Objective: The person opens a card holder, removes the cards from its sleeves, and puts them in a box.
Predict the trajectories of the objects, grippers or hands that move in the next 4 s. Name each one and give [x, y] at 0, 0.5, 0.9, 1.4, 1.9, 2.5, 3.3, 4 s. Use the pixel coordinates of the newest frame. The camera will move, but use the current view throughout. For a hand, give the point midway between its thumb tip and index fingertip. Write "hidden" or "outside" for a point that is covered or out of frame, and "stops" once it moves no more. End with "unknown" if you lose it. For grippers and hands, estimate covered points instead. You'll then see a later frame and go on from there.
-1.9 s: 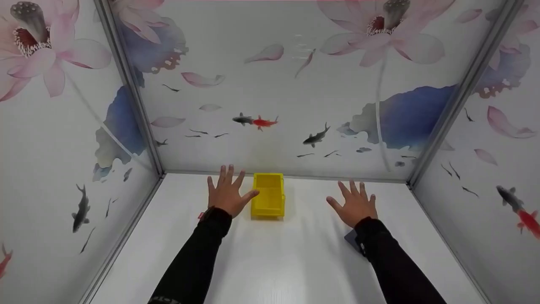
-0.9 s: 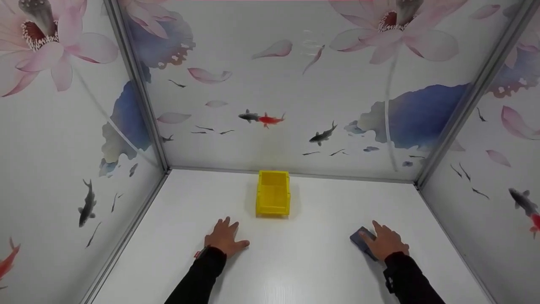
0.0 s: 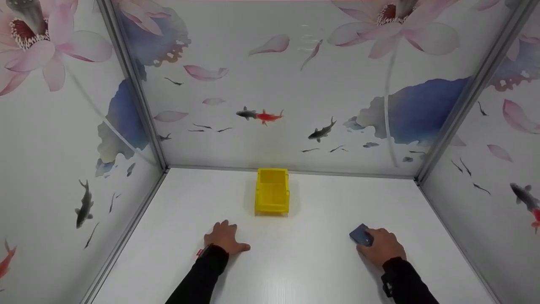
blue-gray card holder: [364, 237] [363, 237] [352, 239] [318, 240] [295, 245] [291, 249] [289, 255] [293, 255]
left hand: [247, 237] [247, 238] [246, 239] [247, 238] [247, 237] [247, 237] [284, 246] [292, 254]
right hand: [366, 239] [366, 238] [355, 239] [322, 241] [300, 247] [295, 250] [297, 260] [298, 264]

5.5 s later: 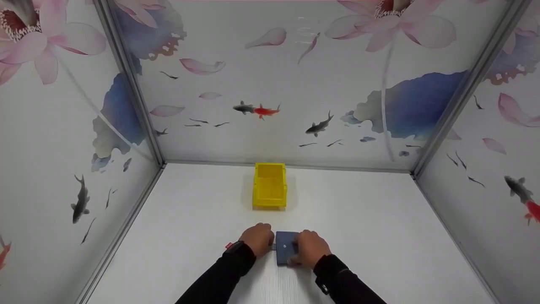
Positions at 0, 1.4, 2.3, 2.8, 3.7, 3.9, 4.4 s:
blue-gray card holder: [287, 248] [282, 242] [301, 248] [297, 248] stops
left hand: [272, 245] [272, 244] [280, 234] [283, 239] [284, 251] stops
right hand: [296, 255] [289, 250] [323, 241] [313, 250] [309, 247] [306, 247] [298, 243]

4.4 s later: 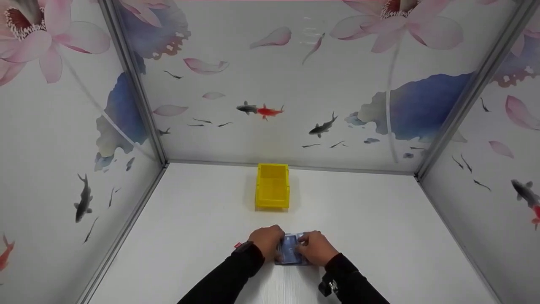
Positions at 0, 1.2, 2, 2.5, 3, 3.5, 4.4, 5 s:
blue card: [290, 249] [293, 247] [298, 220] [285, 201] [278, 190] [278, 188] [272, 192] [267, 192]
right hand: [301, 245] [303, 249] [307, 220] [297, 205] [289, 191] [285, 188] [276, 192] [276, 196]

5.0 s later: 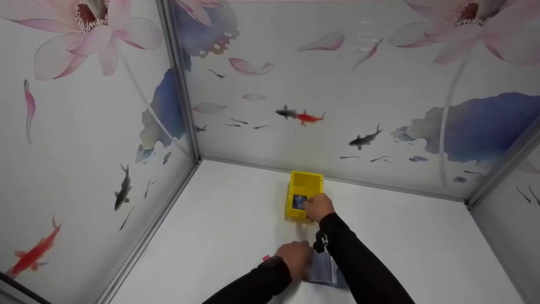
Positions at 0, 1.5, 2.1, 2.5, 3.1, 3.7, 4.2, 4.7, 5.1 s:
right hand: [308, 207] [316, 267] [328, 255] [341, 257] [344, 266] [334, 270] stops

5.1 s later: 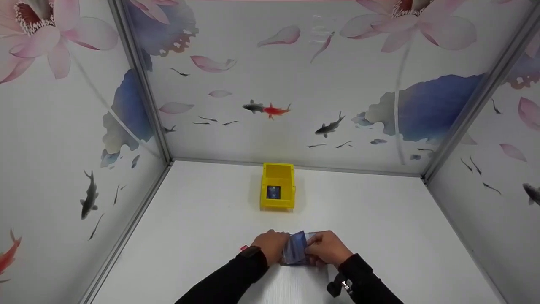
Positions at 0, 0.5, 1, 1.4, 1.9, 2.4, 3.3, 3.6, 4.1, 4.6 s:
blue card: [298, 245] [303, 241] [307, 230] [296, 208] [286, 189] [284, 184] [279, 189] [275, 192] stops
right hand: [309, 250] [315, 243] [318, 231] [308, 212] [295, 192] [291, 188] [287, 196] [285, 200] [293, 195] [308, 207]

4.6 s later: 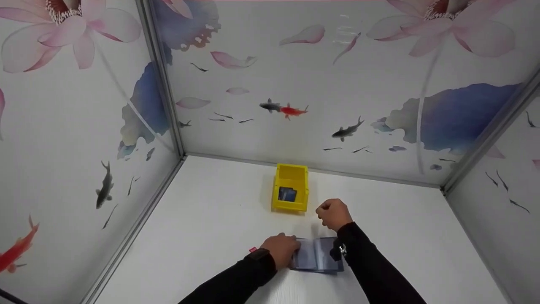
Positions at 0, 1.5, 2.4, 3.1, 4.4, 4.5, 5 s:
blue card: hidden [304, 255] [304, 255] [305, 253] [312, 217] [309, 213] [297, 194]
right hand: [321, 212] [317, 239] [318, 248] [318, 256] [321, 219] [317, 214] [307, 196]

